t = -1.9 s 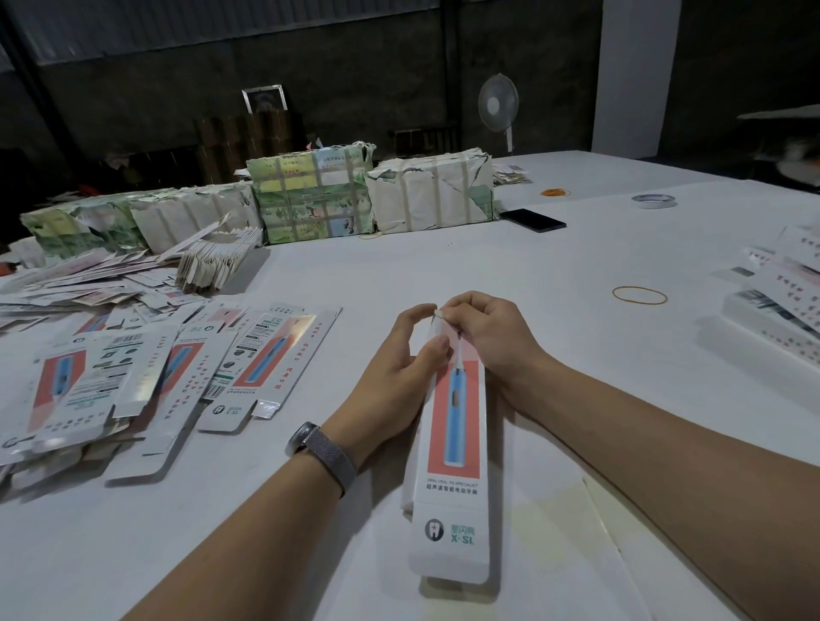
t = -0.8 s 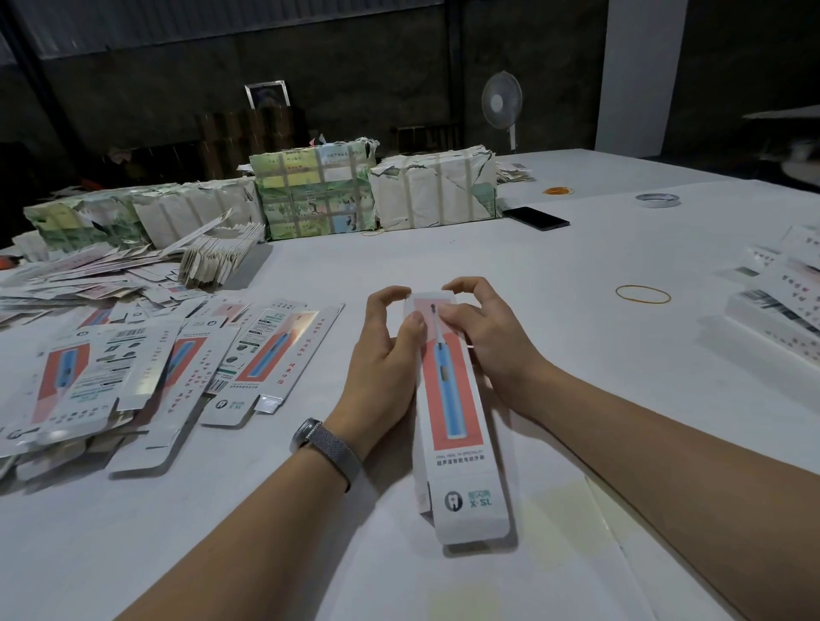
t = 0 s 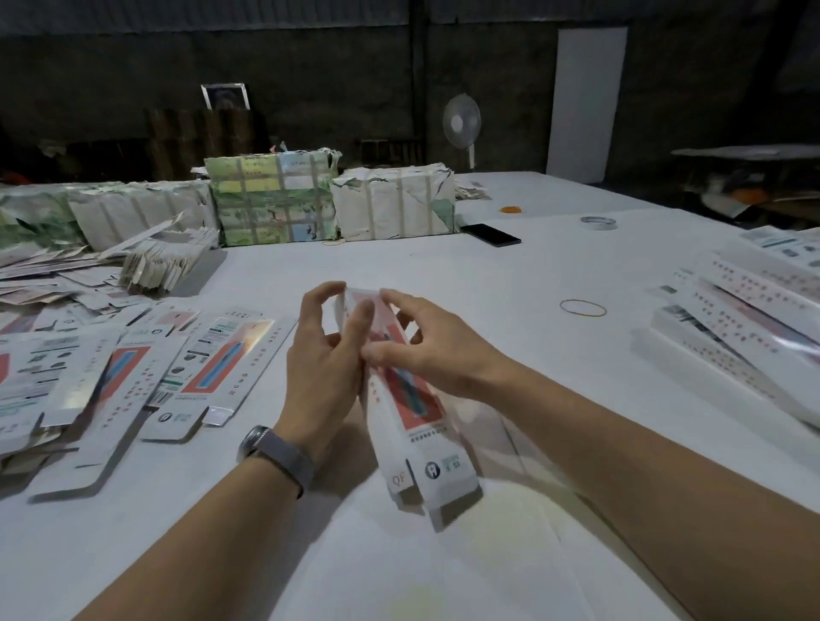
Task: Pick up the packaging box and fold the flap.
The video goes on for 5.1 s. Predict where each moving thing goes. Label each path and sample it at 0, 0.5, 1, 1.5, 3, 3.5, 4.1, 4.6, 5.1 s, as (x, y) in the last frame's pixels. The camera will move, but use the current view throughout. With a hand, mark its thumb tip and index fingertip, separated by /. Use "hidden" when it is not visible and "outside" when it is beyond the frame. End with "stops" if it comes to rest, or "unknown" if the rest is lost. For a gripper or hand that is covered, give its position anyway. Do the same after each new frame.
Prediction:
white and pink toothbrush box: (409, 394) (752, 310) outside outside hidden hidden hidden hidden hidden
white and pink toothbrush box: (223, 366) (223, 366) (223, 366) (223, 366) (376, 345) (392, 337) (395, 393) stops
left hand: (369, 302)/(351, 281) (384, 310)/(381, 280) (393, 328)/(400, 317) (355, 349)/(371, 343) (413, 348)/(354, 283) (419, 347)/(388, 281) (363, 299)/(366, 287) (372, 313)/(377, 297) (374, 308)/(377, 292)
right hand: (362, 341)/(372, 288) (655, 288)/(640, 254) (762, 283)/(757, 262) (407, 334)/(400, 324) (406, 300)/(388, 279) (382, 292)/(389, 254) (391, 317)/(369, 313) (396, 321)/(375, 323) (390, 310)/(398, 292)

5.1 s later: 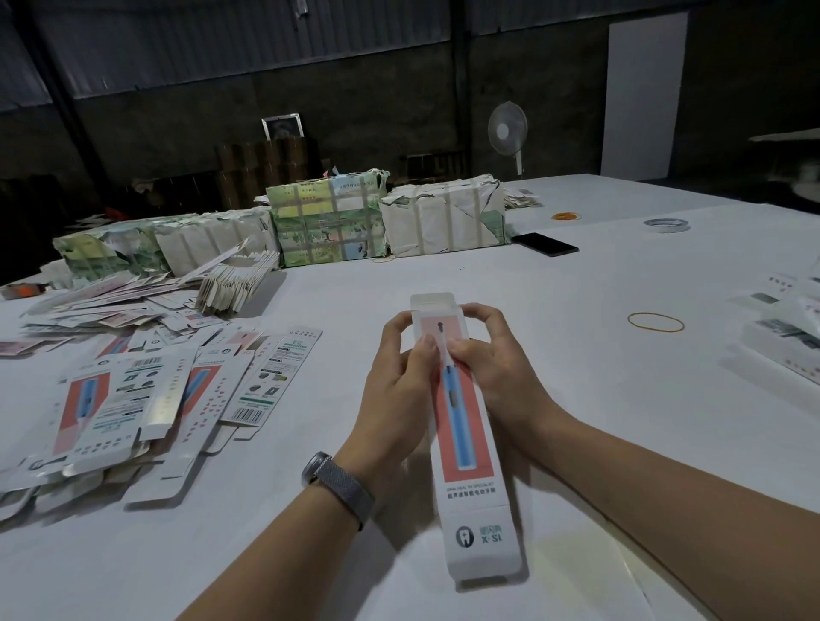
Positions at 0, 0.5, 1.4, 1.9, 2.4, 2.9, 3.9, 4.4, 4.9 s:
white and pink toothbrush box: (460, 425) (465, 439) (467, 447) (473, 453) (472, 458) (470, 460) (459, 436) (467, 409) (738, 358)
left hand: (429, 330)/(432, 314) (443, 340)/(447, 326) (444, 348)/(446, 337) (458, 353)/(457, 347) (464, 356)/(458, 340) (465, 354)/(463, 333) (434, 339)/(432, 325) (420, 331)/(400, 321) (427, 329)/(416, 317)
right hand: (445, 331)/(453, 312) (463, 328)/(469, 322) (460, 324)/(454, 344) (459, 332)/(454, 343) (464, 330)/(457, 345) (474, 329)/(461, 342) (457, 323)/(463, 331) (427, 345)/(436, 310) (657, 340)/(652, 280)

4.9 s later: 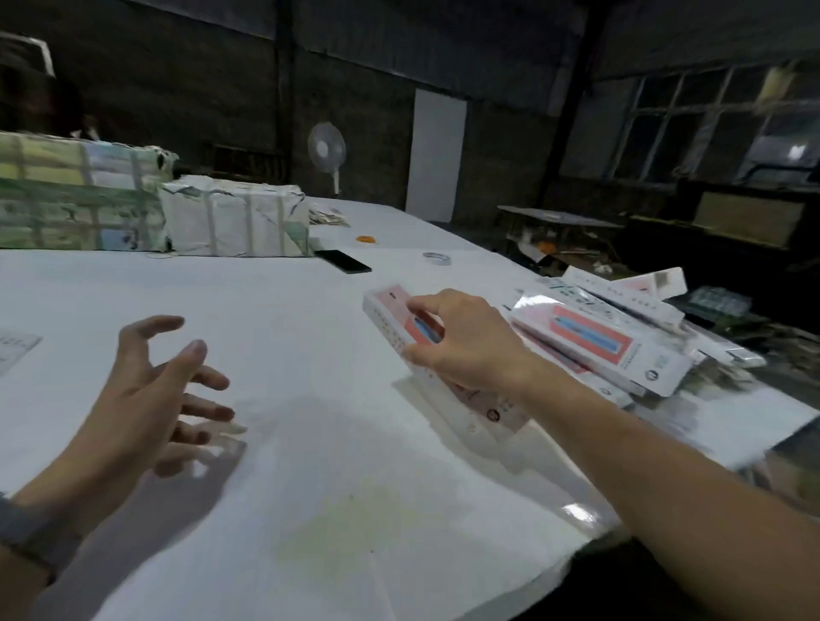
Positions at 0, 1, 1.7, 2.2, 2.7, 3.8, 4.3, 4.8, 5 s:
white and pink toothbrush box: (438, 355) (591, 360) hidden hidden hidden hidden hidden hidden hidden
white and pink toothbrush box: (13, 350) (13, 350) outside (12, 389) (150, 342) (200, 392) (178, 419) (193, 432) (191, 438)
left hand: (190, 334)/(175, 319) (216, 374)/(232, 371) outside (40, 388)/(20, 349) (95, 306)/(84, 250) (197, 340)/(213, 335) (151, 322)/(168, 306) (179, 334)/(186, 320) (178, 338)/(182, 324)
right hand: (401, 344)/(402, 297) (317, 337)/(311, 338) (196, 387)/(174, 391) (200, 387)/(176, 392) (194, 329)/(193, 307) (224, 319)/(230, 288) (190, 335)/(194, 307) (216, 327)/(203, 321) (214, 331)/(198, 331)

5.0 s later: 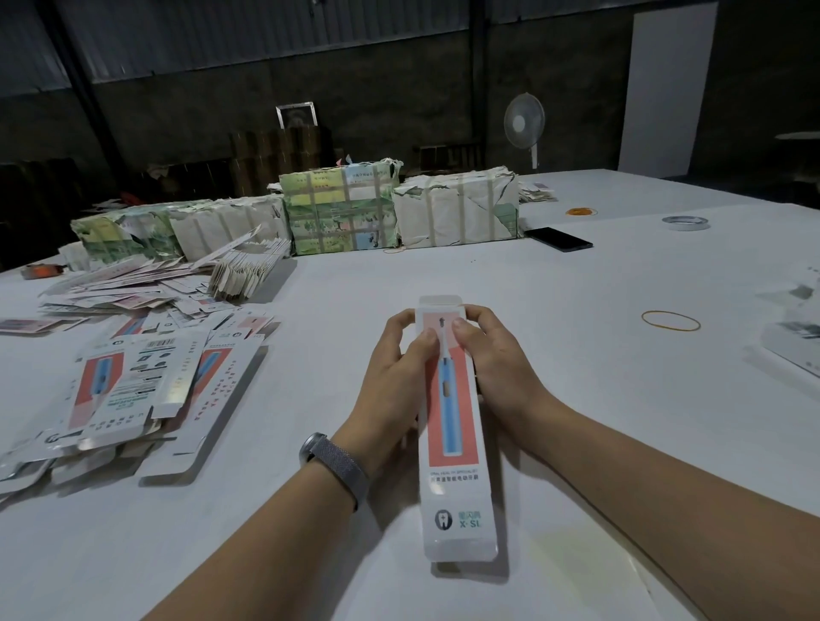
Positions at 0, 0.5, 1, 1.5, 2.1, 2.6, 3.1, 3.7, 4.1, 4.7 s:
white and pink toothbrush box: (451, 417) (462, 428) (463, 430) (468, 446) (466, 447) (464, 451) (463, 452) (464, 448) (452, 424) (455, 423)
left hand: (428, 323)/(430, 311) (437, 326)/(437, 324) (439, 330)/(438, 326) (456, 341)/(452, 343) (462, 344)/(457, 346) (466, 349)/(460, 336) (460, 345)/(457, 333) (460, 343)/(453, 337) (428, 328)/(424, 322) (430, 328)/(426, 321)
right hand: (456, 317)/(442, 317) (461, 316)/(456, 313) (456, 323)/(448, 318) (455, 337)/(452, 344) (457, 337)/(453, 349) (463, 331)/(451, 340) (469, 332)/(455, 341) (471, 323)/(454, 335) (456, 323)/(456, 324) (457, 317)/(459, 325)

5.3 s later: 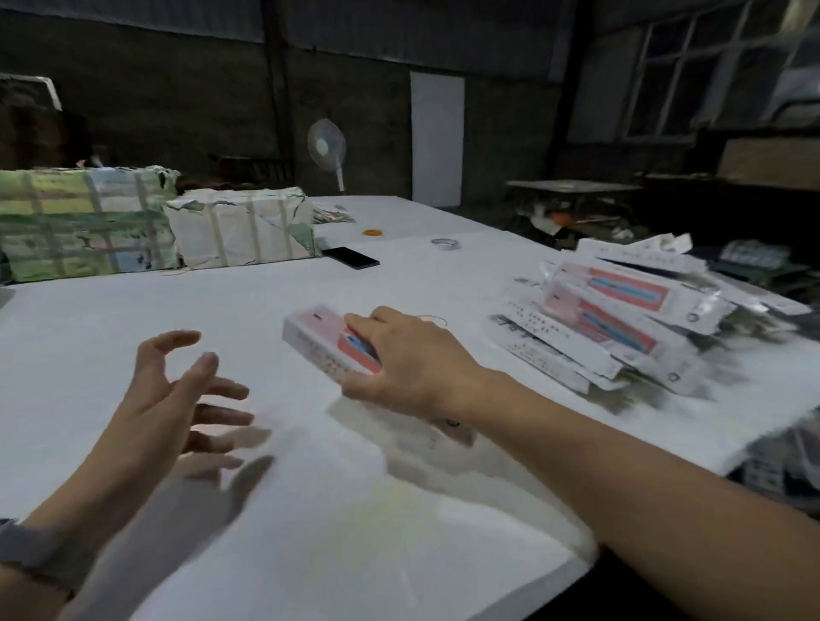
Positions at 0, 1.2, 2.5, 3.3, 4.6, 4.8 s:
white and pink toothbrush box: outside outside (173, 382) (192, 420) (212, 434) (212, 432)
left hand: (203, 354)/(193, 335) (164, 409)/(192, 397) (143, 324)/(118, 288) (142, 350)/(224, 343) (163, 343)/(162, 325) (189, 351)/(181, 324)
right hand: (337, 373)/(344, 321) (187, 399)/(180, 379) (205, 342)/(215, 302) (205, 354)/(215, 334) (212, 358)/(203, 327) (213, 356)/(209, 327)

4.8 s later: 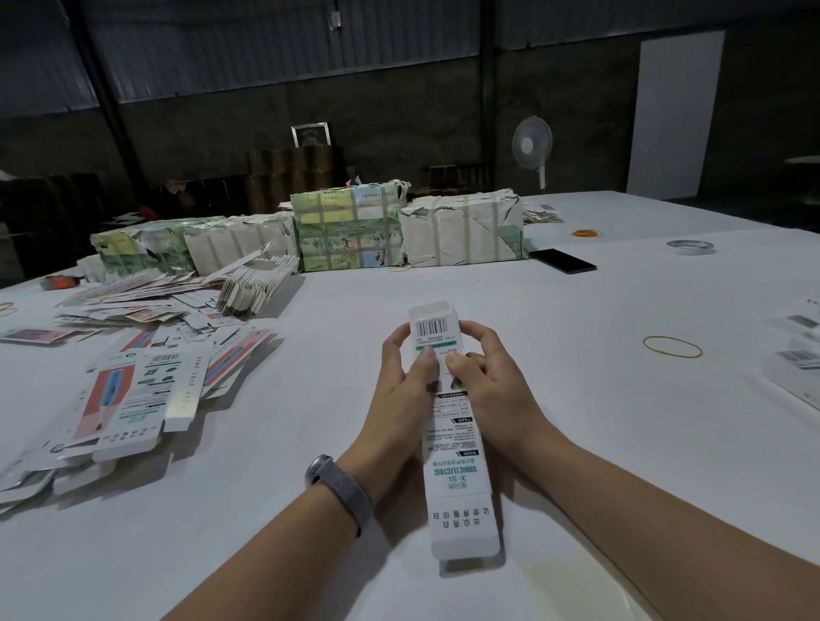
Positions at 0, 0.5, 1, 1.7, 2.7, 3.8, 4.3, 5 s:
white and pink toothbrush box: (452, 426) (450, 436) (457, 447) (457, 447) (461, 458) (463, 476) stops
left hand: (429, 344)/(426, 319) (429, 351)/(429, 335) (440, 355)/(434, 340) (445, 355)/(437, 340) (453, 363)/(440, 345) (471, 379)/(462, 355) (474, 382)/(463, 342) (476, 385)/(465, 347)
right hand: (446, 352)/(446, 324) (451, 349)/(451, 329) (459, 349)/(446, 344) (460, 348)/(466, 322) (459, 356)/(453, 340) (463, 358)/(455, 360) (465, 351)/(453, 351) (471, 353)/(461, 349)

